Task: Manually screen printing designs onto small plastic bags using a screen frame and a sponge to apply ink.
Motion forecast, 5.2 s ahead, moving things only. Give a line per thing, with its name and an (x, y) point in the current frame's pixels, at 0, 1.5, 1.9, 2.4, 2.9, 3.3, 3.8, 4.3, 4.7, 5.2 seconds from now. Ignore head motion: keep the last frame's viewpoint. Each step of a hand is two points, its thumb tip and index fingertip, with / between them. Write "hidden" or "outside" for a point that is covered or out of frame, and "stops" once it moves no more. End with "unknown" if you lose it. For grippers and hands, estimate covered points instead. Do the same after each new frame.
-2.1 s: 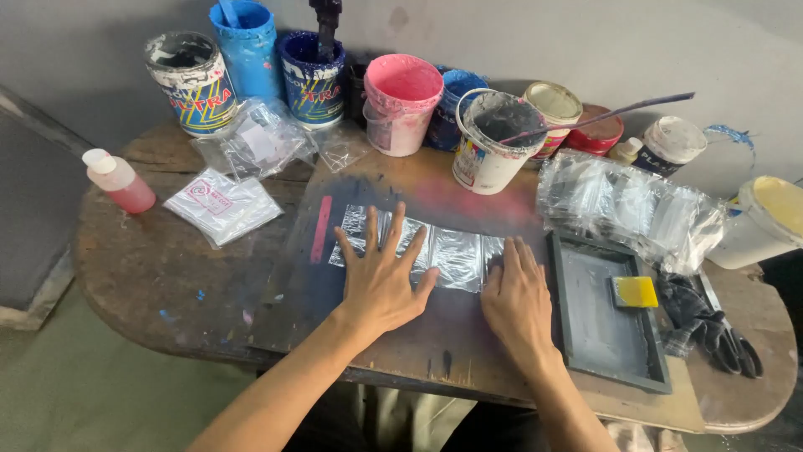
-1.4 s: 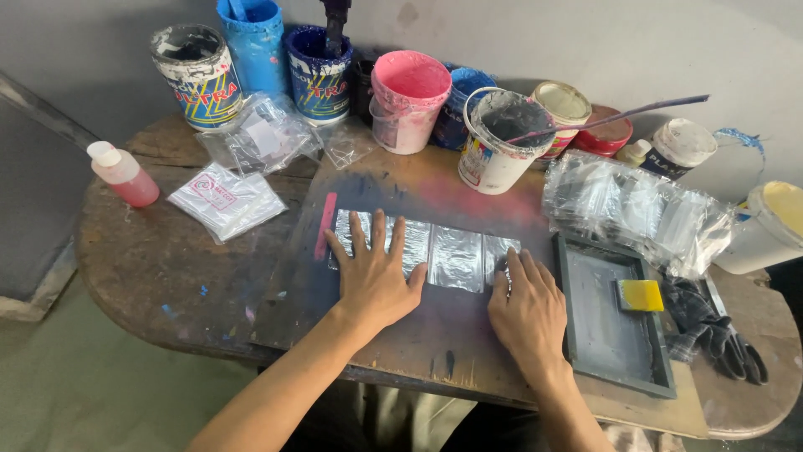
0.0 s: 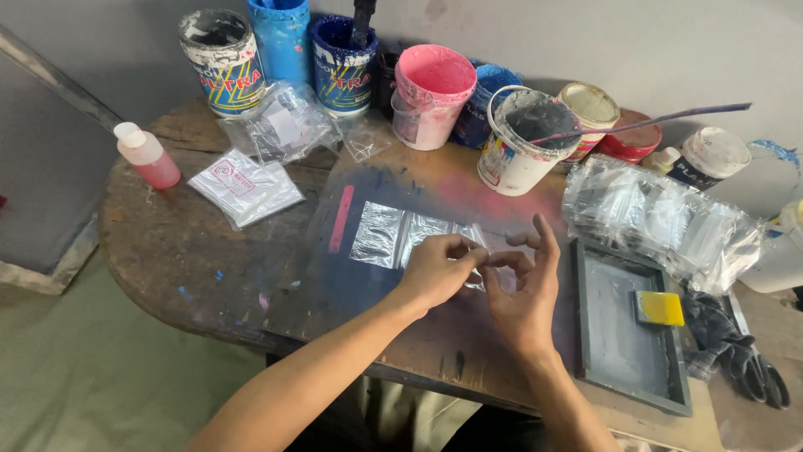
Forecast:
strip of clear plastic bags: (442, 242) (465, 239) (460, 247) (457, 246) (457, 248) (460, 243) (458, 247) (469, 247) stops
crinkled strip of clear plastic bags: (376, 235) (364, 235) (361, 225) (319, 213) (276, 230) (296, 218) (289, 219) stops
left hand: (488, 252)/(483, 254) (456, 269)/(464, 229) (412, 249)/(391, 229) (362, 240)/(353, 217) (349, 238)/(328, 167) (433, 266)/(418, 231) (396, 249)/(355, 201) (469, 284)/(460, 234) (474, 308)/(461, 245) (443, 265)/(415, 216)
right hand: (486, 266)/(549, 219) (461, 277)/(455, 241) (469, 269)/(475, 255) (396, 247)/(390, 224) (394, 250)/(397, 200) (493, 276)/(521, 239) (497, 280)/(514, 252) (487, 278)/(505, 245) (490, 290)/(505, 256) (480, 288)/(502, 250)

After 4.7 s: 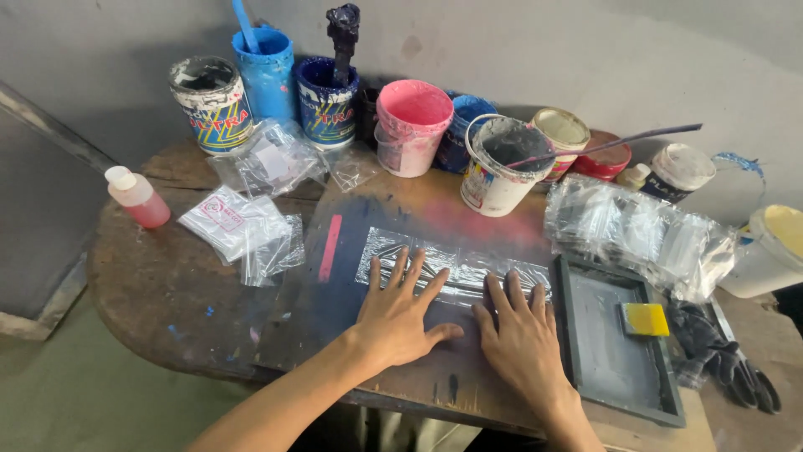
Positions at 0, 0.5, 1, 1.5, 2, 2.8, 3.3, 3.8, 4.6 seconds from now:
dark rectangular screen frame: (616, 339) (616, 339) (616, 339) (616, 339) (616, 339) (616, 339) (616, 339) (621, 334) (533, 278)
yellow sponge squeegee: (645, 319) (645, 319) (645, 319) (645, 319) (645, 319) (645, 319) (645, 319) (645, 317) (561, 262)
strip of clear plastic bags: (454, 271) (455, 275) (457, 278) (460, 278) (460, 279) (437, 262) stops
left hand: (463, 329)/(446, 267) (430, 288)/(400, 242) (419, 285)/(411, 249) (411, 284)/(408, 246) (406, 285)/(403, 247) (406, 283)/(401, 249) (538, 308)/(510, 310) (578, 338)/(561, 334) (491, 288)/(477, 260)
right hand: (478, 310)/(491, 275) (468, 308)/(487, 270) (473, 306)/(491, 271) (482, 303)/(503, 273) (485, 304)/(512, 279) (491, 305)/(518, 285) (622, 320)/(623, 305) (667, 357)/(668, 355) (575, 298)/(584, 293)

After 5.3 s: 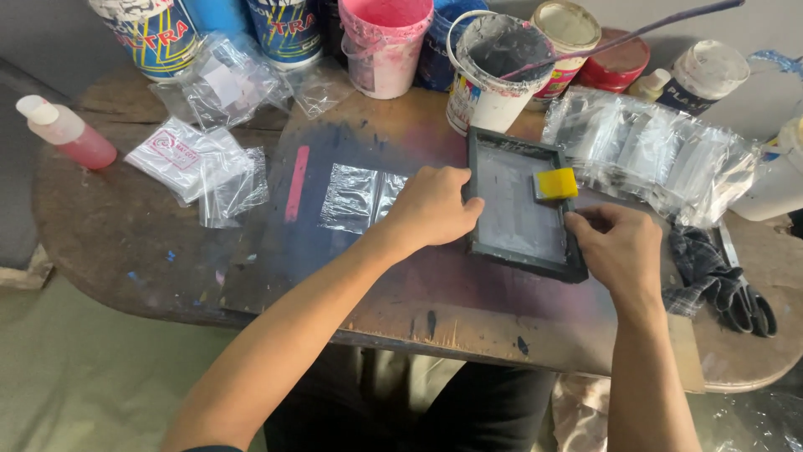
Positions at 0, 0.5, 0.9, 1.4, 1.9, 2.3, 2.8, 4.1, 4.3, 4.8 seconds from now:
dark rectangular screen frame: (523, 203) (512, 215) stops
yellow sponge squeegee: (555, 185) (547, 195) (548, 198) (547, 198) (546, 199) (545, 199) (513, 181) (505, 261) (520, 232) (504, 190)
left hand: (477, 200)/(450, 210) (464, 224)/(454, 195) (461, 231)/(451, 201) (462, 232)/(453, 200) (466, 226)/(452, 183) (470, 211)/(465, 177) (471, 211)/(465, 182) (467, 213)/(464, 184) (469, 213)/(466, 186) (469, 212)/(467, 179)
right hand: (572, 216)/(572, 213) (559, 232)/(569, 227) (556, 235)/(566, 232) (557, 238)/(566, 233) (556, 236)/(570, 235) (552, 205)/(573, 207) (527, 183)/(531, 175) (531, 257)/(515, 262) (526, 237)/(527, 233) (511, 192)/(507, 194)

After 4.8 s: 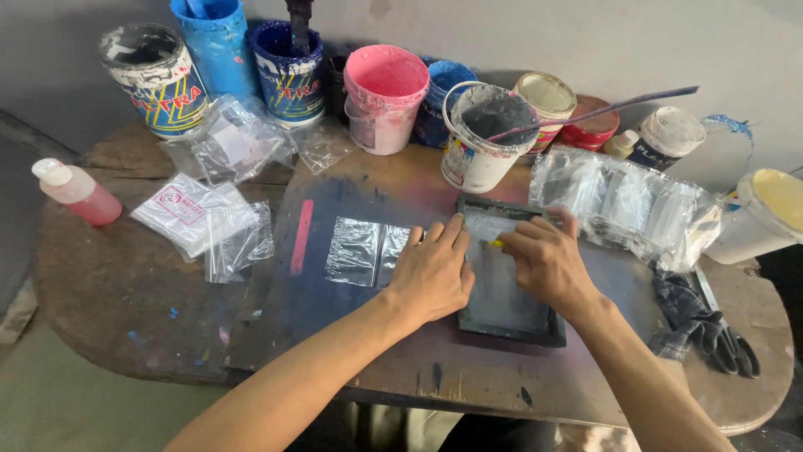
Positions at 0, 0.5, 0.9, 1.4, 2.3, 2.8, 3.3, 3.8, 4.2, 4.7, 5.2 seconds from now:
yellow sponge squeegee: (499, 242) (514, 277) (502, 227) (499, 226) (506, 221) (489, 237) (503, 305) (499, 220) (505, 310) (498, 217) (502, 310)
right hand: (505, 242)/(501, 245) (529, 275)/(519, 276) (508, 224)/(505, 224) (508, 222)/(503, 227) (514, 220)/(513, 216) (495, 233)/(491, 234) (524, 300)/(509, 304) (507, 219)/(500, 222) (521, 309)/(507, 311) (505, 216)/(502, 215) (537, 302)/(507, 310)

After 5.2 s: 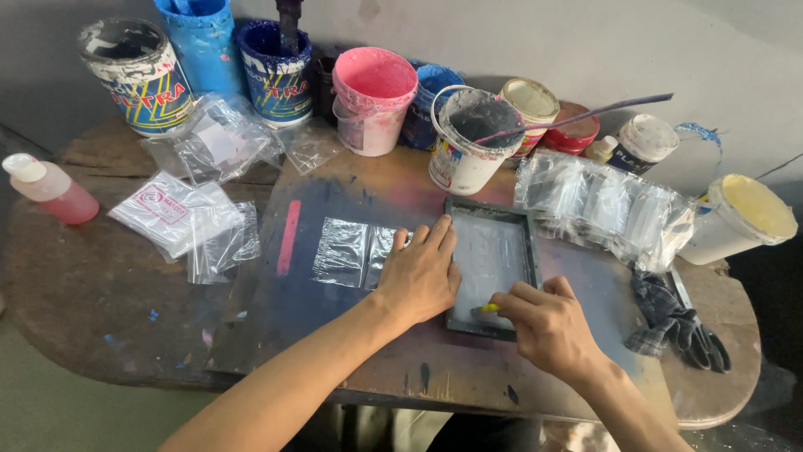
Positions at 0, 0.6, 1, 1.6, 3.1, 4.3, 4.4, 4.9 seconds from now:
yellow sponge squeegee: (489, 309) (497, 249) (496, 308) (485, 259) (491, 310) (528, 274) stops
left hand: (454, 265)/(451, 228) (455, 264)/(450, 231) (454, 266)/(449, 232) (455, 263)/(451, 230) (455, 264)/(451, 228) (456, 266)/(450, 233) (456, 263)/(449, 230) (427, 267)/(443, 218)
right hand: (524, 300)/(495, 308) (510, 252)/(502, 250) (512, 310)/(503, 308) (496, 257)/(488, 260) (512, 309)/(496, 306) (539, 293)/(549, 287) (538, 296)/(550, 287) (535, 300)/(544, 287)

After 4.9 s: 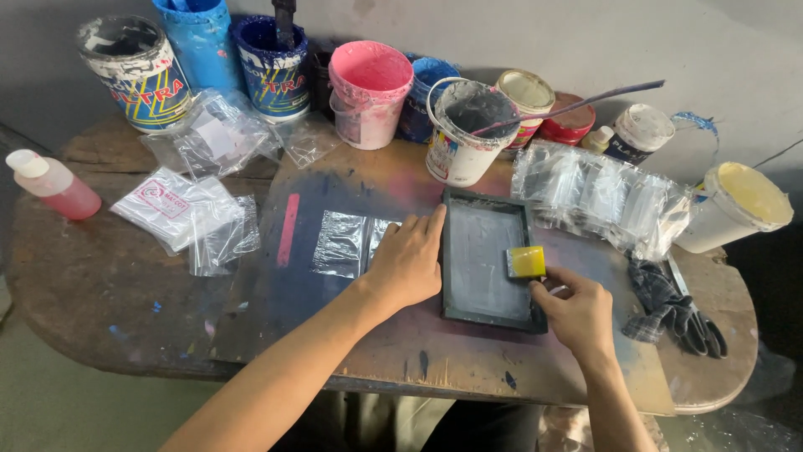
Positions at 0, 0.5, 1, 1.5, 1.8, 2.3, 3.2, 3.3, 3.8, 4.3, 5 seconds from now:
dark rectangular screen frame: (491, 260) (491, 255) (494, 255) (497, 253) (516, 246) (539, 236) (457, 238) (453, 235) (443, 242) (439, 248) (440, 249)
yellow sponge squeegee: (526, 261) (530, 261) (532, 262) (536, 261) (555, 253) (581, 242) (497, 238) (493, 234) (480, 240) (475, 249) (475, 251)
left hand: (425, 255)/(441, 207) (424, 258)/(441, 202) (427, 263)/(442, 202) (429, 265)/(443, 205) (428, 267)/(442, 207) (432, 266)/(435, 241) (407, 223)/(394, 214) (405, 221)/(392, 211) (396, 229)/(386, 219) (397, 235)/(388, 227) (398, 235)/(389, 227)
right hand: (532, 287)/(542, 274) (542, 289)/(551, 270) (542, 288)/(546, 266) (544, 287)/(553, 268) (563, 278)/(574, 264) (593, 268)/(602, 254) (509, 262)/(517, 247) (519, 251)/(514, 245) (517, 269)/(515, 248) (513, 275)/(514, 253) (514, 275)/(512, 251)

